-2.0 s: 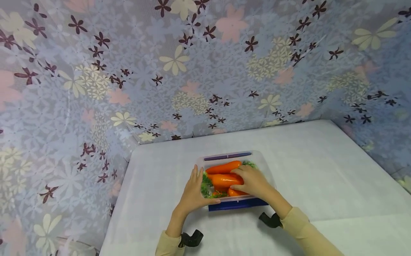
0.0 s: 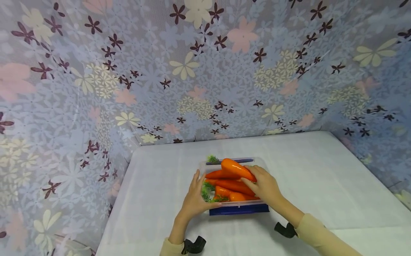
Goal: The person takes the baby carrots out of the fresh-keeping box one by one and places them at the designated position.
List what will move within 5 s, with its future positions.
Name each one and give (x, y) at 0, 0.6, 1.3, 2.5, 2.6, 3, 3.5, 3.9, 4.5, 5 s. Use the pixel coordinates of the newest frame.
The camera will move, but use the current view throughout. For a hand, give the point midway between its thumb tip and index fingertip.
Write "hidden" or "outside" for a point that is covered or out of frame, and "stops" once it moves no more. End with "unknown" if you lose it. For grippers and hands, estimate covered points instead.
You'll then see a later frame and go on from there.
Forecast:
orange carrot with green leaves: (238, 170) (264, 150) (279, 157) (274, 175) (274, 175) (274, 176) (278, 185) stops
right hand: (247, 172) (272, 154) (287, 161) (282, 182) (282, 182) (283, 178) (282, 162) (262, 160) (238, 167) (240, 172)

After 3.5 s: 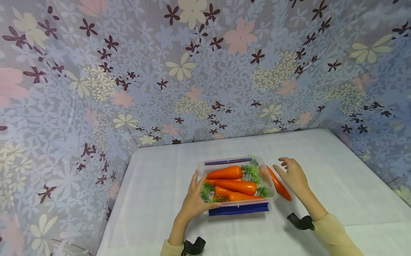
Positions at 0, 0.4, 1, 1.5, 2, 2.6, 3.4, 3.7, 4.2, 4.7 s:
orange carrot with green leaves: (226, 174) (226, 174) (224, 177) (223, 173) (223, 174) (224, 174) (222, 173) (224, 169) (234, 158) (249, 152)
right hand: (280, 162) (259, 160) (235, 168) (238, 172) (238, 174) (238, 174) (236, 173) (238, 170) (250, 161) (264, 156)

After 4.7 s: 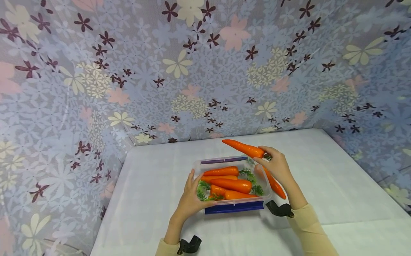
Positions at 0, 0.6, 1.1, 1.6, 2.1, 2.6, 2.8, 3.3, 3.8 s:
orange carrot with green leaves: (245, 149) (265, 148) (274, 156) (281, 162) (280, 167) (280, 168) (280, 169) (280, 169) (278, 172)
right hand: (260, 152) (278, 153) (288, 160) (293, 166) (293, 172) (292, 175) (292, 175) (292, 173) (289, 166)

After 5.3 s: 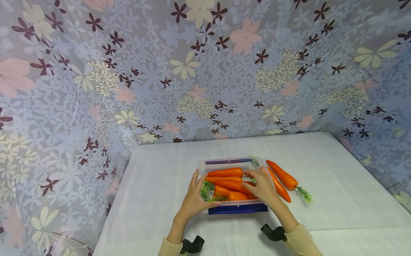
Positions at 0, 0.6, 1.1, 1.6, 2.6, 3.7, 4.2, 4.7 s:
orange carrot with green leaves: (234, 186) (233, 185) (233, 185) (233, 184) (239, 174) (268, 157) (287, 160) (294, 166)
right hand: (247, 177) (245, 183) (247, 183) (247, 183) (249, 174) (279, 159) (295, 161) (302, 168)

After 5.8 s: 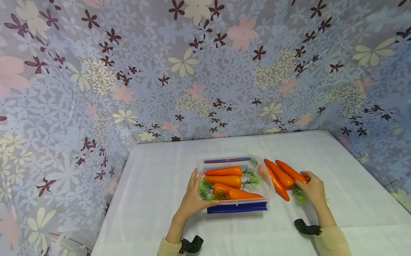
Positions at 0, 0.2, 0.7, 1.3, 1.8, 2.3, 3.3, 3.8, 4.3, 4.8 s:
right hand: (302, 175) (302, 176) (299, 170) (277, 165) (257, 172) (252, 177) (243, 189) (244, 191) stops

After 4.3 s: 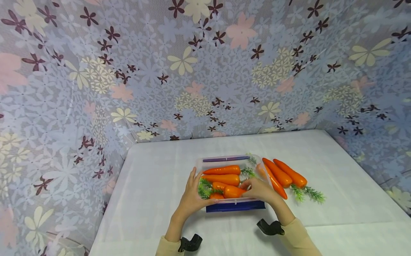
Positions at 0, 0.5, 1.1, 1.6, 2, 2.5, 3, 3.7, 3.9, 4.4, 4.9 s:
orange carrot with green leaves: (237, 192) (236, 192) (236, 190) (237, 182) (243, 170) (256, 163) (273, 159) (291, 161) (296, 161) (301, 165) (300, 167)
right hand: (245, 192) (244, 192) (243, 189) (243, 180) (249, 170) (262, 163) (278, 159) (297, 161) (302, 162) (308, 166) (307, 168)

